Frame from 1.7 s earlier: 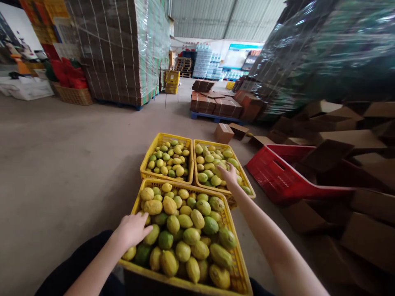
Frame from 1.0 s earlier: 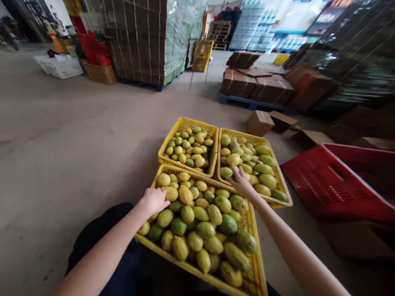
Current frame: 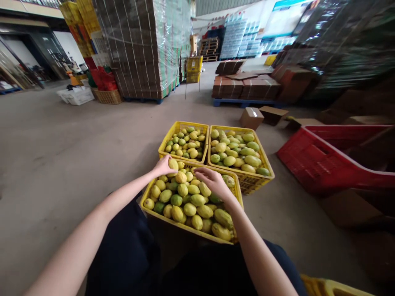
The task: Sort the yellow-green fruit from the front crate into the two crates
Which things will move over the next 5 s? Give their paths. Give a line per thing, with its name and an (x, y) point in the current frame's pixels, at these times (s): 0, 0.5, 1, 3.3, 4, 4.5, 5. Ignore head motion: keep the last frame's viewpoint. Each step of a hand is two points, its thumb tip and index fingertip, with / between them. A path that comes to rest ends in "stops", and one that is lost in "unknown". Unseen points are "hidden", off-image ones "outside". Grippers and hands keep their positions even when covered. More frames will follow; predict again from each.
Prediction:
large ridged yellow fruit: (173, 166) (210, 179) (231, 182) (192, 166) (193, 164) (196, 174) (192, 167)
small yellow fruit: hidden hidden hidden (171, 161) (170, 164) (171, 171) (166, 164)
left hand: (177, 172)/(173, 160) (205, 174)/(210, 176) (201, 194)/(200, 187) (167, 156)/(173, 152) (169, 151)/(171, 151) (171, 156)/(173, 156) (165, 154)/(167, 152)
right hand: (195, 173)/(193, 173) (218, 164)/(209, 168) (247, 174)/(226, 168) (195, 159)/(188, 158) (200, 153)/(190, 152) (207, 155)/(189, 160) (198, 154)/(191, 153)

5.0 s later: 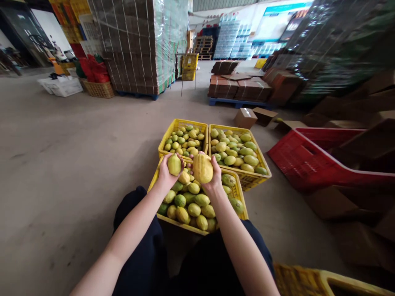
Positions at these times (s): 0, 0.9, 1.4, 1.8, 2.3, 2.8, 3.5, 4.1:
large ridged yellow fruit: (202, 169) (216, 176) (229, 183) (222, 179) (214, 174) (208, 175) (204, 186) (207, 180)
small yellow fruit: (174, 165) (178, 162) (185, 166) (184, 167) (178, 164) (176, 165) (174, 163) (179, 173)
left hand: (173, 154)/(175, 153) (174, 151)/(175, 153) (186, 153)/(186, 156) (186, 155)/(187, 156) (175, 159)/(181, 156) (174, 157)/(179, 156) (173, 153)/(174, 155) (177, 162)/(182, 162)
right hand: (208, 155)/(202, 154) (219, 163)/(216, 161) (234, 170)/(229, 168) (226, 167)/(222, 164) (219, 163)/(214, 162) (212, 163)/(210, 165) (206, 174)/(205, 175) (214, 169)/(207, 170)

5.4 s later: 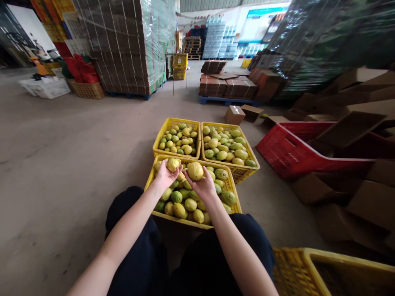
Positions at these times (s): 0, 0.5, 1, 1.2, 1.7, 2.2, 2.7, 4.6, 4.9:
large ridged yellow fruit: (195, 171) (199, 165) (194, 167) (197, 173) (221, 174) (226, 175) (207, 190) hidden hidden
left hand: (169, 159)/(177, 159) (180, 164)/(171, 153) (174, 159)/(168, 156) (168, 157)/(174, 159) (178, 188)/(175, 188) (174, 178)/(168, 177) (169, 192)/(166, 188) unknown
right hand: (201, 167)/(192, 164) (191, 169)/(205, 161) (192, 167)/(201, 162) (201, 163)/(193, 164) (228, 165)/(217, 164) (232, 164)/(223, 165) (209, 179)/(205, 183) (200, 187)/(203, 174) (187, 189)/(193, 179)

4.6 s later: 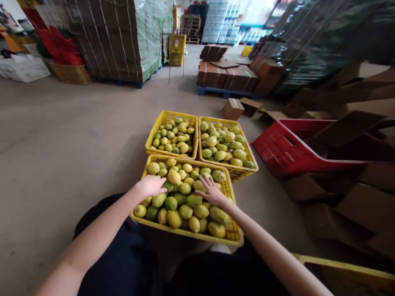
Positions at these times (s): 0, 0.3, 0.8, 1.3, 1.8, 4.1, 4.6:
small yellow-green fruit: hidden hidden (190, 174) (201, 183) (208, 182) (197, 174) (187, 171)
large bumpy yellow-green fruit: (153, 168) (153, 168) (153, 168) (153, 168) (160, 160) hidden (173, 180)
right hand: (196, 190)/(199, 175) (182, 192)/(189, 181) (189, 173)/(190, 175) (202, 173)/(199, 175) (205, 171)/(204, 172) (193, 170)/(193, 161) (161, 197)/(172, 167)

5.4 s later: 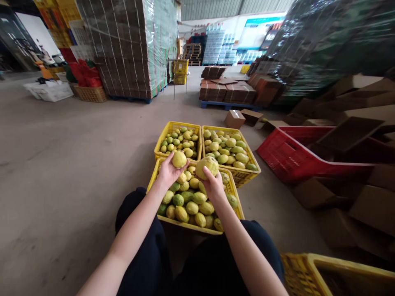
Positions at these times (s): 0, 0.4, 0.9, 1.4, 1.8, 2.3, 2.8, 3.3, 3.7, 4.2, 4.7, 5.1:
small yellow-green fruit: (179, 160) (177, 163) (173, 169) (178, 166) (178, 167) (174, 165) (177, 170) (174, 170) (174, 169) (175, 163) (173, 162) (171, 161)
large bumpy yellow-green fruit: (207, 168) (200, 168) (190, 176) (190, 175) (191, 175) (193, 173) (194, 172) (190, 174) (192, 172) (197, 170) (198, 173) (201, 170)
left hand: (174, 152)/(179, 149) (171, 151)/(176, 153) (166, 152)/(172, 159) (173, 154)/(178, 155) (174, 160)/(177, 156) (168, 158)/(172, 156) (172, 161)/(176, 160) (170, 162)/(175, 159) (169, 162)/(177, 157) (166, 158)/(173, 155) stops
right hand: (202, 165)/(205, 164) (190, 171)/(200, 163) (181, 183)/(189, 167) unknown

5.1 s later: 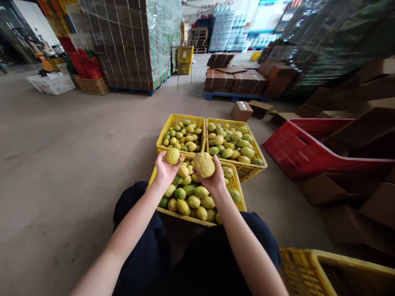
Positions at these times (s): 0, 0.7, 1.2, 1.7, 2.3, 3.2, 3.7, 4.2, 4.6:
small yellow-green fruit: (173, 155) (172, 162) (175, 166) (177, 169) (177, 168) (175, 157) (173, 154) (169, 155) (169, 155)
large bumpy yellow-green fruit: (204, 164) (200, 172) (198, 176) (199, 178) (199, 178) (201, 171) (199, 171) (196, 171) (194, 171)
left hand: (167, 151)/(173, 147) (168, 155)/(170, 151) (173, 156)/(172, 155) (177, 154)/(177, 159) (177, 154)/(178, 157) (170, 153)/(182, 154) (167, 150)/(177, 152) (164, 151)/(174, 152) (163, 151)/(174, 152)
right hand: (210, 154)/(204, 155) (206, 164)/(199, 162) (200, 163)/(195, 164) (200, 164)/(196, 166) (200, 164)/(196, 165) (208, 164)/(196, 166) (204, 165)/(196, 167) (201, 165)/(193, 166) (199, 164)/(191, 166)

